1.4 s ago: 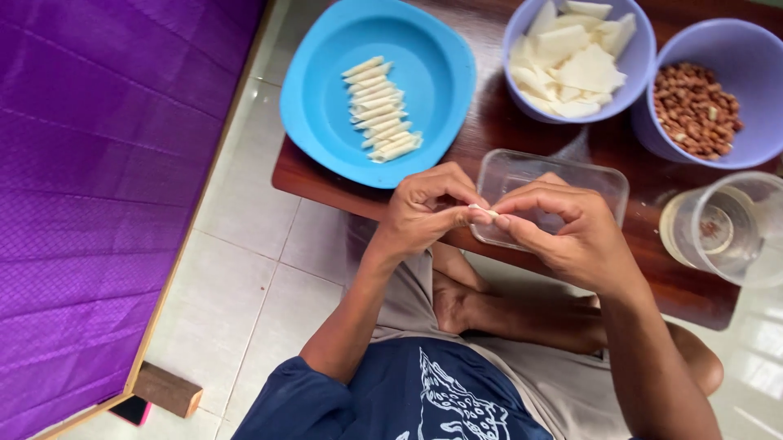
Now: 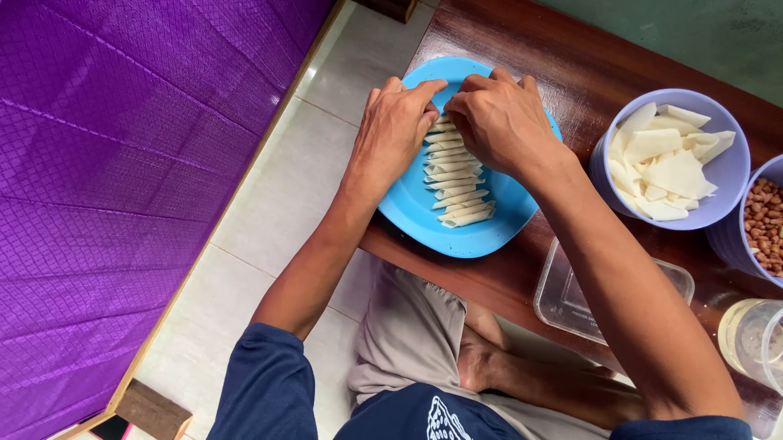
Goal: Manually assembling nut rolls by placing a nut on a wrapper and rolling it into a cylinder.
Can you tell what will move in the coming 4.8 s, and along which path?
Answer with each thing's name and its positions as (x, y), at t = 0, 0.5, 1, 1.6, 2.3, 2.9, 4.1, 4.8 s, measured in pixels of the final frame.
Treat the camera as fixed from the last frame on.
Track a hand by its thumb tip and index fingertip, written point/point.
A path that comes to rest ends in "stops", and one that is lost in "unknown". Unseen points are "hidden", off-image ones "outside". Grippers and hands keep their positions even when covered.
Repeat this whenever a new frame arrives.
rolled white nut roll: (442, 120) (480, 140) stops
thin white pastry wrapper: hidden hidden (724, 176) (739, 188) (759, 199) (757, 197) (755, 205) (732, 207)
left hand: (434, 116)/(441, 83) (485, 133)/(503, 99) (767, 143)/(767, 119) (773, 167)/(767, 166) (781, 184)/outside outside outside outside/(701, 204)
right hand: (458, 115)/(454, 108) (608, 164)/(600, 136) (725, 171)/(734, 150) (763, 182)/(738, 177) outside/(778, 180) outside outside/(754, 214) (777, 190)/(736, 228)

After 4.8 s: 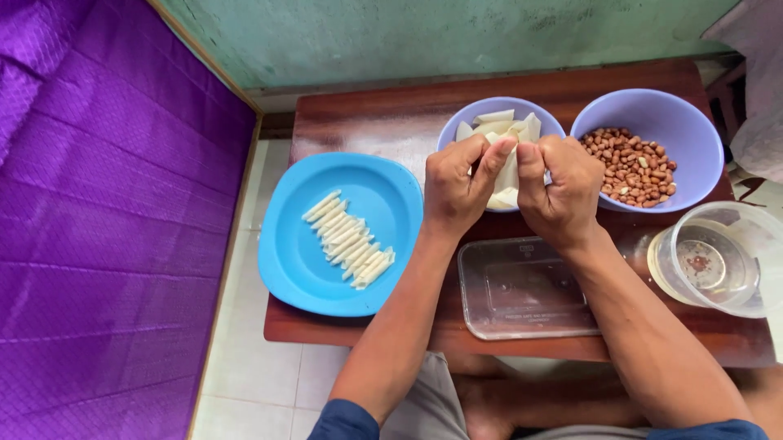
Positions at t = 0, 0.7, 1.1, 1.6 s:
thin white pastry wrapper: (505, 167) (518, 156) (514, 158) (510, 156)
left hand: (511, 143)/(486, 176) (516, 142)/(527, 109) (511, 146)/(517, 110) (500, 139)/(505, 93)
right hand: (523, 143)/(535, 178) (526, 135)/(526, 119) (536, 136)/(532, 112) (526, 137)/(531, 114)

